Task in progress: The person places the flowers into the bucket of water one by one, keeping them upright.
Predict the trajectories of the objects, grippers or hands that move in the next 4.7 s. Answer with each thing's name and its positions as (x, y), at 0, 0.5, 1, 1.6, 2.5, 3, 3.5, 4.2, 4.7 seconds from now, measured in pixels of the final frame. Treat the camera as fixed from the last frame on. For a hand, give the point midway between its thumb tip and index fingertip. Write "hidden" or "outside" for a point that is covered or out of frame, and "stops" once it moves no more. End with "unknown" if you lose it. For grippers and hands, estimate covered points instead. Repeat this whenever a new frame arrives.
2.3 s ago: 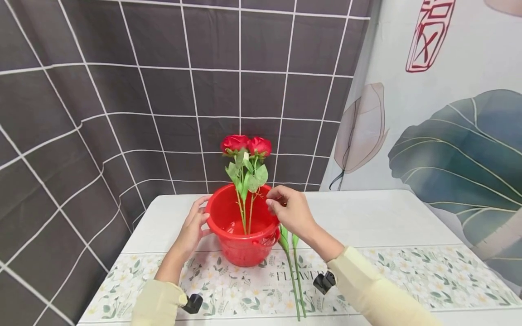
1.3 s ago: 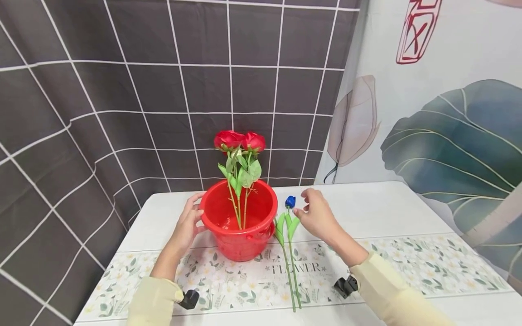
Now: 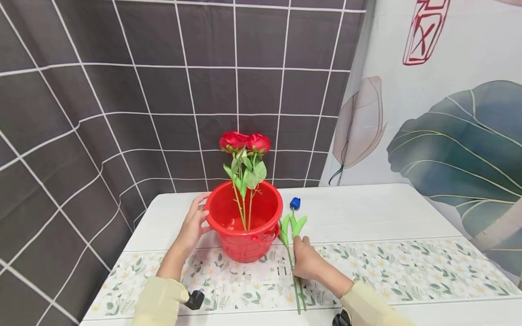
blue tulip: (295, 243) (296, 243) (298, 241) (295, 242) (295, 240) (297, 233) (304, 219) (307, 206) (305, 193)
right hand: (298, 259) (298, 260) (300, 263) (304, 256) (300, 251) (301, 242) (307, 229) (308, 217) (305, 207)

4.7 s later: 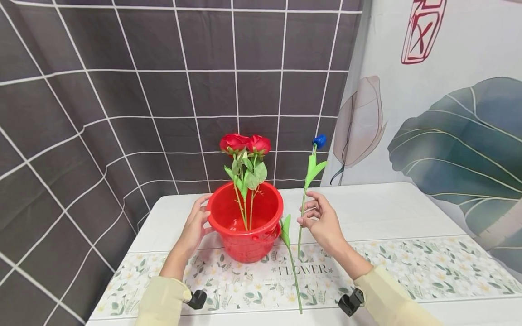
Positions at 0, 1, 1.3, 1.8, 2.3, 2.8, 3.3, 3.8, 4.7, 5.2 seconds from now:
blue tulip: (305, 193) (299, 180) (298, 176) (296, 169) (295, 161) (295, 154) (283, 159) (257, 177) (233, 194) (233, 194)
right hand: (305, 207) (299, 195) (297, 190) (295, 182) (293, 176) (290, 171) (280, 178) (266, 199) (297, 214) (298, 248)

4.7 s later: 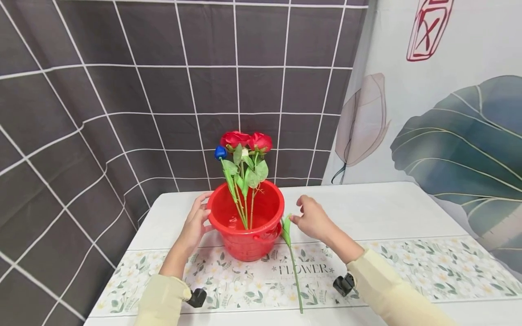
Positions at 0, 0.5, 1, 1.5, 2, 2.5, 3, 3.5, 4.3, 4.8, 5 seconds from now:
pale pink tulip: (290, 249) (290, 249) (290, 249) (290, 249) (290, 248) (289, 249) (291, 248) (291, 246) (292, 242) (299, 228) (302, 223)
right hand: (298, 213) (298, 247) (297, 250) (293, 256) (291, 258) (291, 260) (298, 255) (297, 253) (296, 245) (302, 232) (305, 227)

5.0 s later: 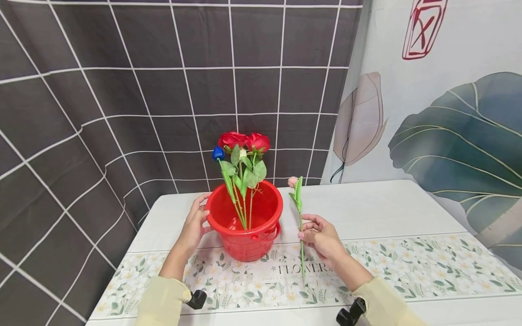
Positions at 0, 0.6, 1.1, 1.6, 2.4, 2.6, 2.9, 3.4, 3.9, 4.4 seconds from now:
pale pink tulip: (300, 222) (308, 211) (309, 199) (310, 184) (303, 165) (302, 161) (297, 156) (287, 158) (273, 167) (258, 194)
right hand: (304, 227) (309, 216) (311, 204) (312, 189) (303, 173) (301, 170) (296, 165) (287, 168) (275, 181) (267, 196)

